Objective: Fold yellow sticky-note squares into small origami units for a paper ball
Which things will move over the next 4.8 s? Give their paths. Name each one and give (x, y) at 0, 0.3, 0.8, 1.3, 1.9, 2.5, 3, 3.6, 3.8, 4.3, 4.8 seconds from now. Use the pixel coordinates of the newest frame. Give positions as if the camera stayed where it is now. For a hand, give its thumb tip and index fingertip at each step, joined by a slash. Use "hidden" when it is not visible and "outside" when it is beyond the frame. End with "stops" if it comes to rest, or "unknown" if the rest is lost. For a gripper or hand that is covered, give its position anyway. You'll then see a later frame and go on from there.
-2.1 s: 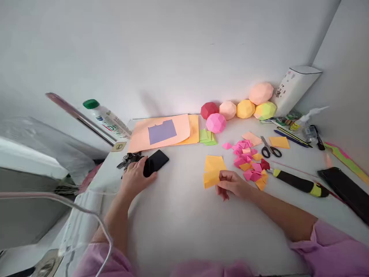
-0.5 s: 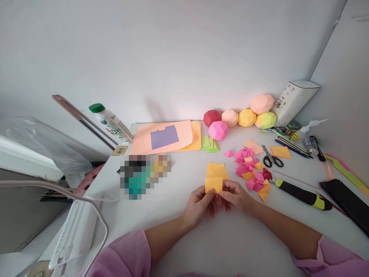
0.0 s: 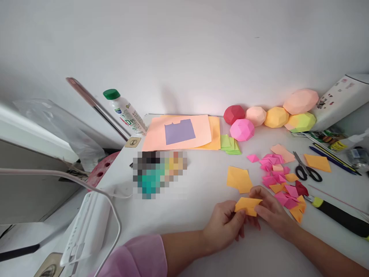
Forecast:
yellow sticky-note square: (248, 205) (248, 203) (247, 206) (246, 209) (244, 208) (246, 208) (242, 210) (245, 213) (243, 208) (240, 207) (240, 205)
left hand: (245, 207)/(246, 221) (241, 201)/(246, 216) (240, 199)/(236, 206) (241, 199)/(234, 205) (235, 195)/(231, 199) (239, 199)/(235, 206) (248, 227)/(243, 200) (240, 199)/(236, 204) (245, 203)/(239, 205) (243, 200)/(239, 203) (241, 198)/(237, 201)
right hand: (252, 202)/(251, 202) (246, 205)/(244, 207) (242, 207)/(245, 216) (244, 208)/(248, 216) (246, 202)/(248, 216) (241, 211)/(242, 210) (238, 214)/(243, 215) (245, 204)/(247, 214) (246, 202)/(248, 212) (247, 200)/(246, 199) (244, 218)/(239, 207)

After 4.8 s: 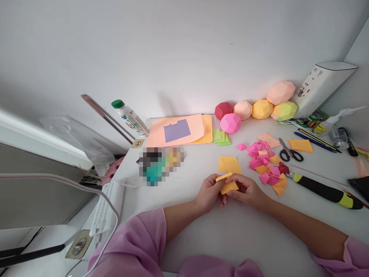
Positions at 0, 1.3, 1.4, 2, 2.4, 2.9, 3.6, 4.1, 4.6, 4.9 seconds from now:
left hand: (227, 177)/(226, 182) (230, 180)/(228, 180) (232, 183)/(228, 181) (229, 179)/(228, 180) (231, 183)/(228, 184) (230, 182)/(228, 187) (232, 183)/(229, 187) (232, 184)/(228, 188) (234, 187)/(230, 188) (236, 187)/(231, 189)
right hand: (229, 191)/(227, 185) (231, 181)/(230, 186) (231, 181)/(230, 184) (231, 181)/(228, 179) (231, 182)/(229, 178) (231, 183)/(229, 179) (231, 182)/(231, 182) stops

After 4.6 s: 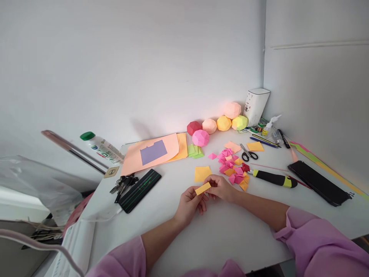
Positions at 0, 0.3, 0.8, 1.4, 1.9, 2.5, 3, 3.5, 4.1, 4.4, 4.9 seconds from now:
left hand: (205, 190)/(204, 193) (207, 190)/(205, 194) (206, 190)/(203, 196) (206, 196)/(204, 201) (204, 193)/(202, 198) (205, 192)/(203, 197) (200, 191)/(197, 196) (202, 188)/(200, 191) (198, 191)/(200, 190) (201, 189)/(200, 187) (205, 191)/(201, 195)
right hand: (204, 189)/(205, 187) (205, 189)/(206, 186) (207, 194)/(201, 183) (211, 196)/(200, 185) (212, 192)/(202, 183) (205, 193)/(201, 186) (207, 188)/(202, 181) (206, 193)/(199, 186) (206, 188)/(204, 189) (208, 189)/(204, 192) (206, 193)/(207, 194)

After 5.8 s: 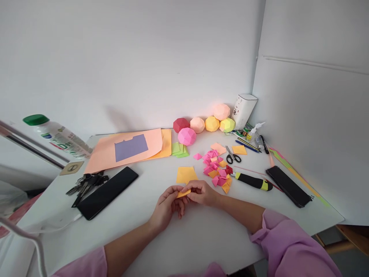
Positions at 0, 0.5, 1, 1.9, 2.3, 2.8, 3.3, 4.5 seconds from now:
left hand: (181, 190)/(184, 191) (181, 188)/(186, 189) (179, 187)/(187, 189) (181, 189)/(182, 188) (184, 191)/(182, 188) (184, 195)/(180, 196) (181, 193)/(180, 187) (180, 192)/(184, 181)
right hand: (188, 196)/(182, 194) (187, 194)/(182, 191) (187, 194)/(182, 191) (189, 187)/(187, 186) (190, 188)/(183, 186) (186, 188)/(185, 188) stops

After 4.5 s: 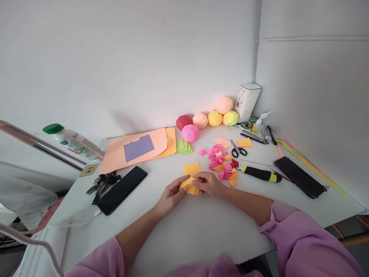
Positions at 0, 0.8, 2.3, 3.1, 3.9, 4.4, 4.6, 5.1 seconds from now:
left hand: (187, 187)/(190, 177) (190, 188)/(193, 181) (190, 189)/(194, 184) (188, 187)/(191, 189) (191, 187)/(191, 182) (189, 185)/(188, 182) (189, 186)/(187, 185) (186, 183)/(184, 186)

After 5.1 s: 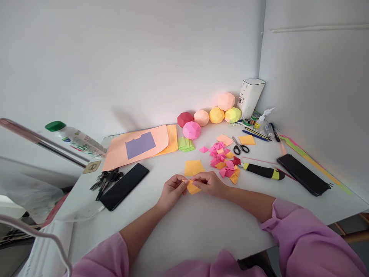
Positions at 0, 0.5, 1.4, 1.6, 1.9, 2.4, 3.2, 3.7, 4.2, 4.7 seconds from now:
left hand: (188, 180)/(186, 183) (186, 179)/(187, 179) (188, 182)/(188, 182) (191, 184)/(189, 185) (190, 183)/(188, 186) (191, 183)/(190, 187) (186, 180)/(185, 185) (187, 178)/(186, 175) (187, 179)/(181, 179) (192, 188)/(190, 182)

